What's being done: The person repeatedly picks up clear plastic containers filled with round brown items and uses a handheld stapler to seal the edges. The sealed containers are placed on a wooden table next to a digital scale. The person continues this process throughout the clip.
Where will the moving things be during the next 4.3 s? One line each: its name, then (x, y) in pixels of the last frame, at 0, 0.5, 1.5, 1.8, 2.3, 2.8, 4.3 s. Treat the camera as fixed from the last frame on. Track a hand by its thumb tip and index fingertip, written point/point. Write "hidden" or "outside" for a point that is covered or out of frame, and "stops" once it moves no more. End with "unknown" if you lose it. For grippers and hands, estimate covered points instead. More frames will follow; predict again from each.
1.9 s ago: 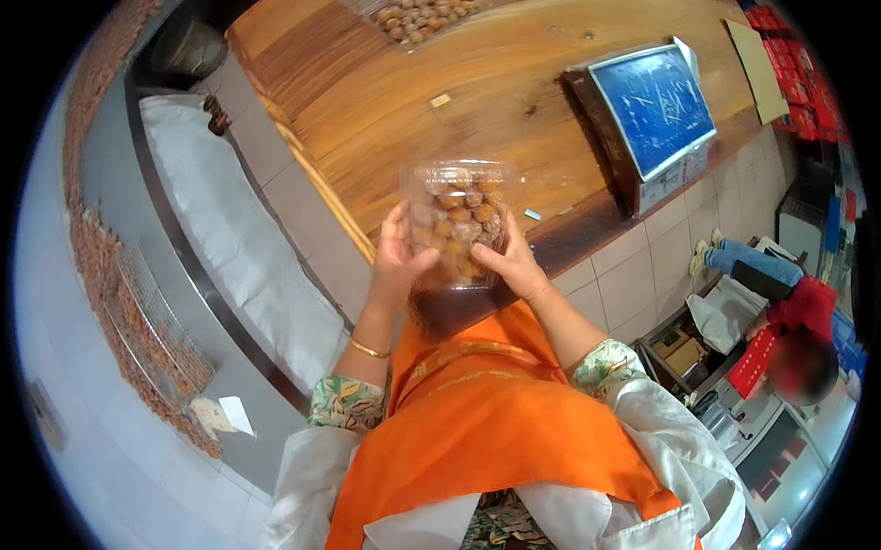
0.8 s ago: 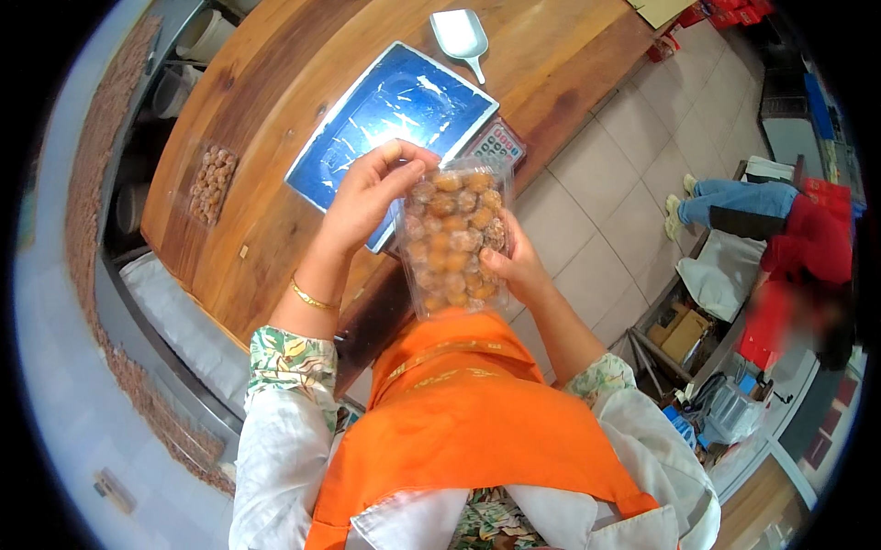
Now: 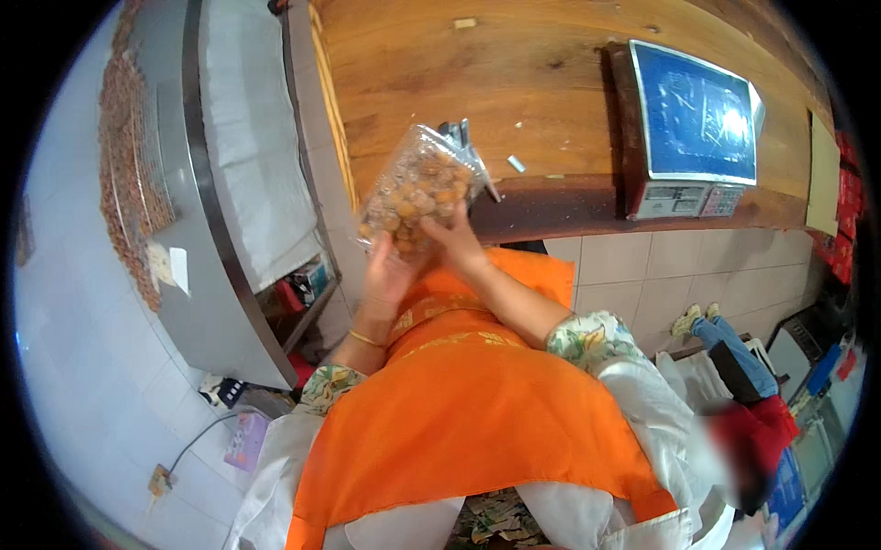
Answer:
clear plastic container of round brown items: (420, 192) (377, 199) (392, 194) (400, 194) (405, 199) stops
black and silver handheld stapler: (465, 146) (449, 160) (441, 267) (443, 278) (436, 277) (435, 276) (447, 281)
left hand: (385, 232)/(398, 214) (337, 209)/(346, 199) (361, 176)/(361, 148) (382, 171)/(380, 146) (387, 169)/(382, 145) (388, 169)/(376, 150) (424, 249)/(427, 249)
right hand: (426, 221)/(441, 194) (474, 198)/(501, 156) (452, 286)/(469, 274) (453, 294)/(471, 279) (447, 295)/(464, 279) (445, 294)/(462, 289) (450, 301)/(455, 288)

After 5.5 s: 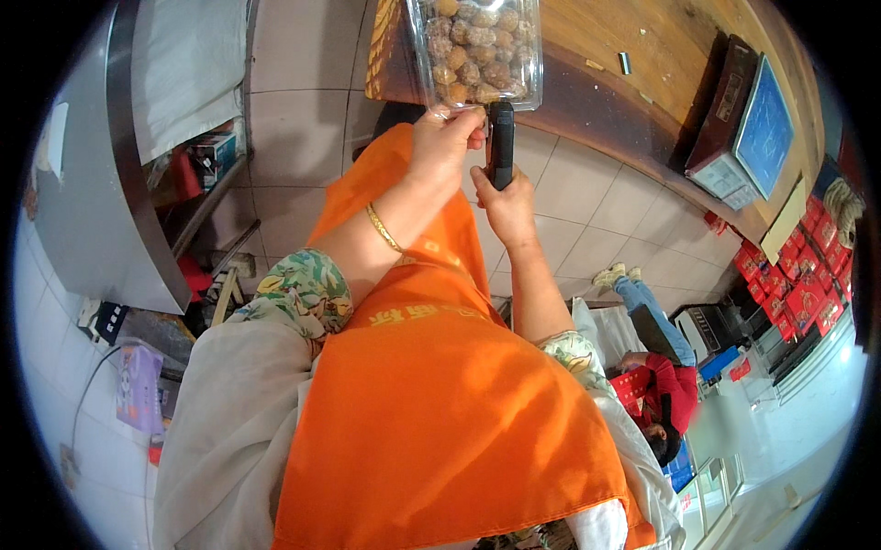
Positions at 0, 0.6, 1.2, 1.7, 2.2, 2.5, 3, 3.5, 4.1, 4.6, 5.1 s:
clear plastic container of round brown items: (476, 48) (485, 38) (473, 31) (458, 33) (583, 43) (744, 195) (734, 212) (760, 205) stops
black and silver handheld stapler: (500, 146) (515, 164) (564, 50) (579, 55) (579, 55) (579, 55) (579, 55) (526, 40) (531, 14) (642, 70) (692, 204)
left hand: (481, 113)/(479, 112) (482, 110)/(477, 107) (487, 130)/(484, 139) (428, 40)/(408, 28) (560, 64)/(546, 27) (755, 215)/(754, 174) (663, 157)/(657, 149) (531, 55)/(489, 31) (537, 38)/outside (569, 0)/outside (537, 178)/(573, 159)
right hand: (475, 173)/(484, 177) (505, 196)/(517, 176) (562, 87)/(596, 67) (479, 70)/(505, 57) (603, 124)/(625, 79) (746, 243)/(739, 203) (738, 225)/(738, 220) (737, 199)/(740, 187) (571, 174)/(568, 138) (620, 108)/(615, 77) (673, 227)/(669, 201)

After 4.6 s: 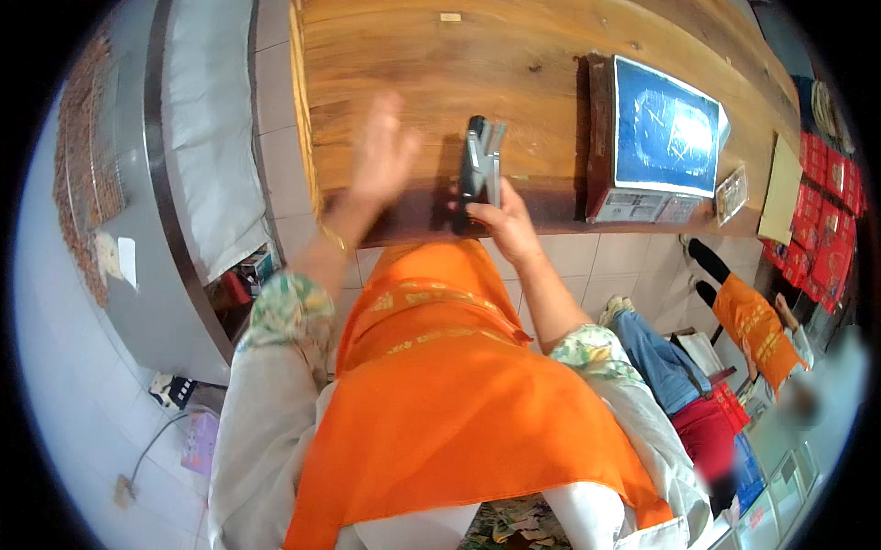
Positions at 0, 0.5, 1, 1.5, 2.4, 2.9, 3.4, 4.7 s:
clear plastic container of round brown items: outside outside outside outside (405, 122) (413, 126) (412, 128) (399, 134)
black and silver handheld stapler: (479, 169) (582, 253) (554, 237) (544, 208) (522, 144) (532, 144) (532, 144) (553, 148)
left hand: (410, 142)/(400, 108) (465, 268)/(490, 245) (471, 72)/(468, 69) outside (340, 115)/(338, 105) (356, 80)/(367, 65) (363, 131)/(350, 114) (354, 160)/(368, 170)
right hand: (472, 210)/(470, 181) (566, 281)/(570, 255) (543, 269)/(543, 242) (540, 241)/(540, 209) (534, 155)/(542, 147) (501, 122)/(485, 116) (462, 150)/(472, 143) (527, 162)/(531, 165)

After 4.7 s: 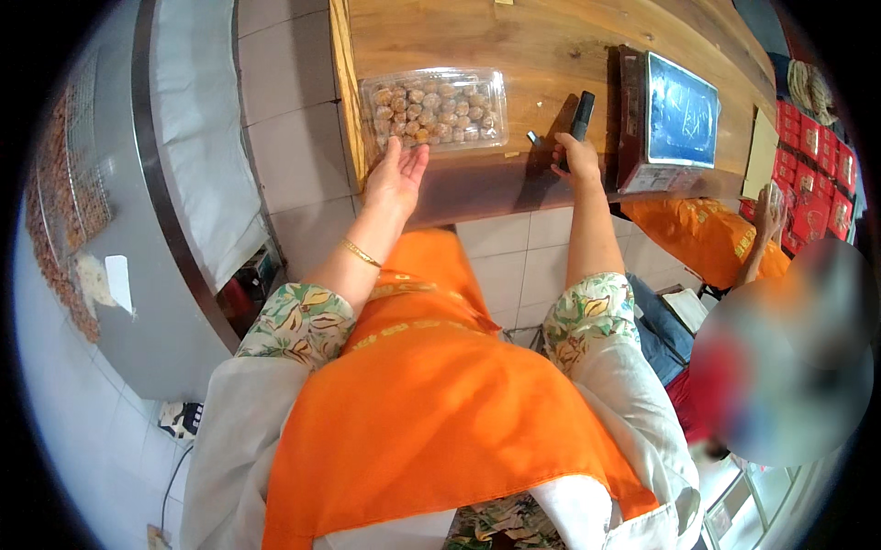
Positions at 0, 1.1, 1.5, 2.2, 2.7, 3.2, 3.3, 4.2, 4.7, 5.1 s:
clear plastic container of round brown items: (435, 111) (429, 112) (432, 112) (433, 110) (433, 118) (431, 117) (429, 120) (421, 150) (413, 158) (411, 158)
black and silver handheld stapler: (578, 125) (489, 152) (479, 195) (463, 187) (460, 187) (449, 184) (448, 194) (467, 262) (478, 243) (473, 231)
left hand: (393, 137)/(404, 149) (432, 148)/(429, 150) (436, 149)/(436, 152) (430, 150)/(431, 152) (436, 159)/(438, 162) (431, 156)/(430, 160) (427, 158)/(424, 164) (410, 186)/(408, 187) (440, 202)/(435, 202) (448, 210)/(449, 212)
right hand: (557, 138)/(557, 140) (477, 186)/(487, 160) (473, 223)/(464, 203) (459, 217)/(456, 202) (450, 216)/(453, 206) (435, 211)/(440, 217) (435, 220)/(437, 223) (454, 279)/(453, 278) (464, 265)/(468, 260) (468, 258)/(471, 249)

